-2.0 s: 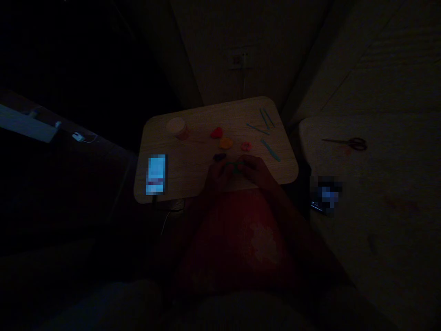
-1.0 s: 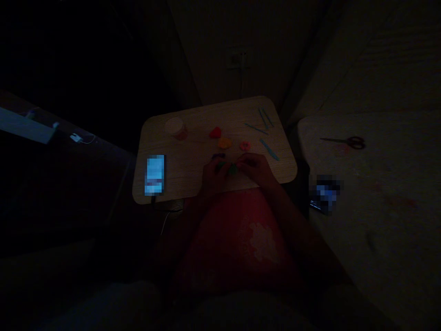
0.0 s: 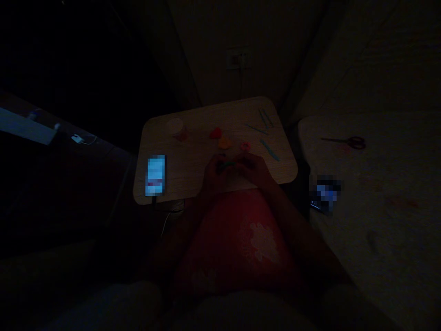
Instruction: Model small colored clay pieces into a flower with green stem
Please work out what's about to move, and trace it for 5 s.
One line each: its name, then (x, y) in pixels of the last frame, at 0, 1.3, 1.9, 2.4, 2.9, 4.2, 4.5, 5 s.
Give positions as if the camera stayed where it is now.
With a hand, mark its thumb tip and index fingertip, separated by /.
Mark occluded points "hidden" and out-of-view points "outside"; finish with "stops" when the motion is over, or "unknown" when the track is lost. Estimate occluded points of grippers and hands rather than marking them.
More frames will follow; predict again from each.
green clay lump: (229, 165) (233, 168) (233, 170) (235, 170) (233, 167) (233, 173) (233, 172) (241, 157)
left hand: (233, 166)/(226, 164) (236, 166)/(232, 170) (235, 166)/(228, 173) (233, 166)/(234, 163) (237, 167)/(232, 163) (237, 167)/(232, 174) (234, 165)/(229, 174) (219, 161)/(217, 155)
right hand: (233, 164)/(233, 163) (234, 165)/(237, 168) (235, 167)/(237, 171) (235, 165)/(232, 169) (234, 167)/(233, 165) (232, 172)/(240, 175) (229, 174)/(240, 177) (241, 158)/(247, 163)

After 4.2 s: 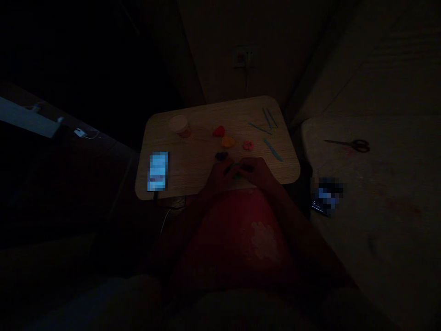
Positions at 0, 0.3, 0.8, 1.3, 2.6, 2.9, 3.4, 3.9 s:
dark purple clay lump: (221, 155) (221, 155) (221, 155) (207, 150) stops
green clay lump: (236, 172) (236, 170) (245, 155) (238, 159) (230, 164) (224, 161) (213, 160) (211, 157)
small green clay piece: hidden hidden hidden hidden (244, 162) (246, 158) (238, 160) (234, 165)
left hand: (240, 165)/(234, 173) (237, 164)/(231, 172) (222, 158)/(220, 153) (210, 155)/(209, 146) (228, 160)/(225, 165) (222, 158)/(225, 158) (228, 168)/(225, 164) (235, 168)/(234, 165)
right hand: (234, 170)/(242, 174) (232, 173)/(242, 175) (244, 157)/(250, 162) (239, 162)/(240, 158) (245, 157)/(248, 158) (249, 152)/(250, 152) (242, 159)/(245, 157) (236, 165)/(236, 164)

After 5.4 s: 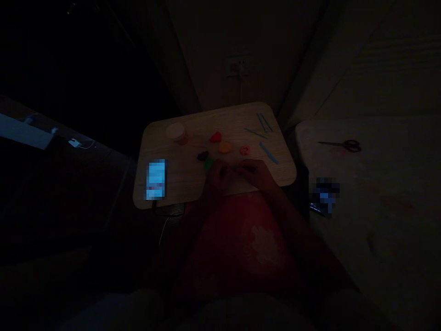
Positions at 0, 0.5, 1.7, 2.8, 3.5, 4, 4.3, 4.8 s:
right hand: (235, 170)/(234, 170) (233, 174)/(230, 167) (237, 167)/(239, 170) (233, 172)/(235, 175) (233, 171)/(232, 170) (233, 172)/(234, 172) (234, 171)/(238, 175) (232, 172)/(239, 179)

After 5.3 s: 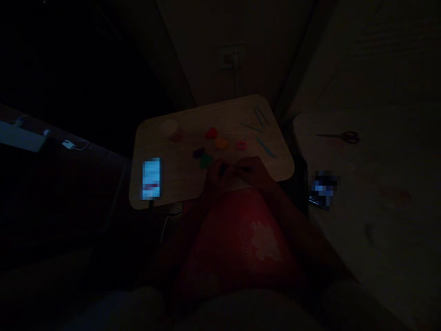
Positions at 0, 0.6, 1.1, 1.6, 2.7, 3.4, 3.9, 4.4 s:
left hand: (232, 167)/(228, 171) (230, 165)/(226, 171) (228, 164)/(226, 168) (230, 166)/(227, 168) (229, 167)/(226, 165) (232, 169)/(233, 163) (234, 169)/(235, 167) (235, 170)/(235, 162)
right hand: (231, 170)/(235, 177) (230, 169)/(236, 174) (233, 165)/(233, 166) stops

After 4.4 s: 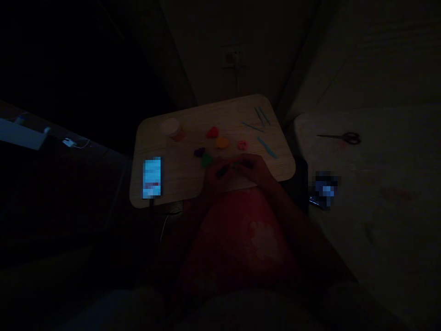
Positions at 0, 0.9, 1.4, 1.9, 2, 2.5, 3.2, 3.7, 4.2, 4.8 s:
left hand: (236, 169)/(236, 162) (235, 170)/(238, 162) (235, 168)/(238, 158) (236, 169)/(239, 160) (236, 169)/(240, 160) (236, 169)/(240, 160) (233, 166)/(234, 163) (231, 166)/(229, 167) stops
right hand: (232, 166)/(235, 167) (236, 160)/(239, 163) (238, 158)/(241, 161) (237, 158)/(240, 160) (238, 158)/(241, 161) (238, 157)/(243, 161) (236, 159)/(237, 160) (234, 163)/(236, 163) stops

